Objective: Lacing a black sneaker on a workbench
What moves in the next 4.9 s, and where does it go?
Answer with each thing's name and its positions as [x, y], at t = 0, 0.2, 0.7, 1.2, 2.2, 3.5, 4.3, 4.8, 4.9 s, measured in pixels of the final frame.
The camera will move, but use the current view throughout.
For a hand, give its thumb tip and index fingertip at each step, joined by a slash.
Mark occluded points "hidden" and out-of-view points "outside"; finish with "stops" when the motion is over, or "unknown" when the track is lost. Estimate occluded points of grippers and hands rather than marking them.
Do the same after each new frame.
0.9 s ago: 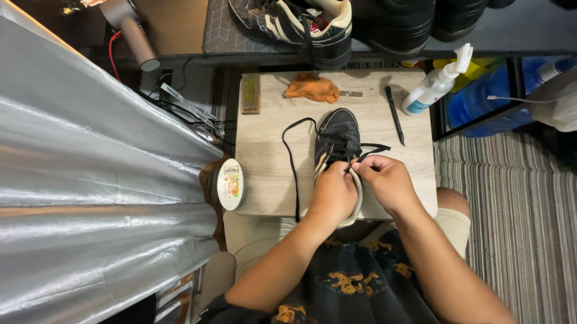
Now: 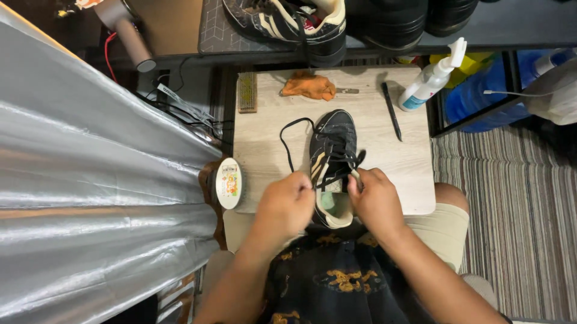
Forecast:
black shoelace: [338, 171] [327, 187] [293, 208] [292, 218] [360, 183] [337, 161] [302, 129] [293, 121] [293, 122]
left hand: [310, 193]/[312, 193] [276, 216]/[280, 223] [160, 285]/[150, 299] [158, 317]/[169, 319] outside [314, 145]/[319, 137] [269, 108]/[270, 111] [255, 89]/[255, 93] [254, 87]/[257, 91]
right hand: [351, 179]/[355, 173] [352, 178]/[354, 176] [351, 178]/[352, 175] [352, 178]/[355, 171] [388, 210]/[376, 201] [367, 182]/[369, 171] [356, 183]/[362, 167] stops

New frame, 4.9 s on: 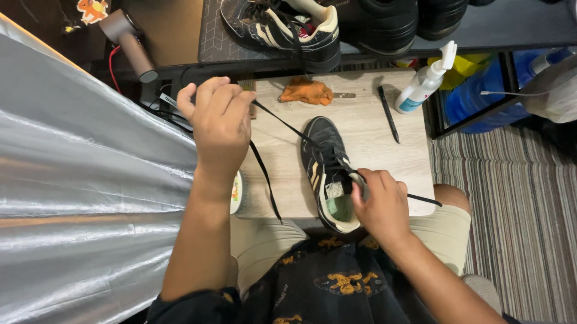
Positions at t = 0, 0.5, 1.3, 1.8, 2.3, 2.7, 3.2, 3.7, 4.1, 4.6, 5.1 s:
black shoelace: [290, 127] [296, 137] [353, 158] [355, 150] [351, 143] [353, 155] [353, 152] [358, 151] [369, 159] [387, 162] [346, 137]
left hand: [252, 94]/[254, 98] [270, 144]/[277, 152] [324, 150]/[336, 140] [327, 145]/[332, 147] [333, 150]/[334, 144] [329, 148]/[332, 145] [322, 148]/[324, 149] [346, 146]/[343, 153] [341, 144]/[346, 147] [369, 154]/[362, 158] [265, 94]/[262, 105]
right hand: [356, 185]/[359, 170] [337, 149]/[335, 141] [366, 163]/[360, 173] [369, 155]/[365, 166] [360, 152]/[357, 157] [371, 162]/[368, 158] [374, 156]/[366, 167] [370, 153]/[366, 166] [397, 165]/[395, 180] [409, 171]/[406, 193] [439, 184]/[428, 194]

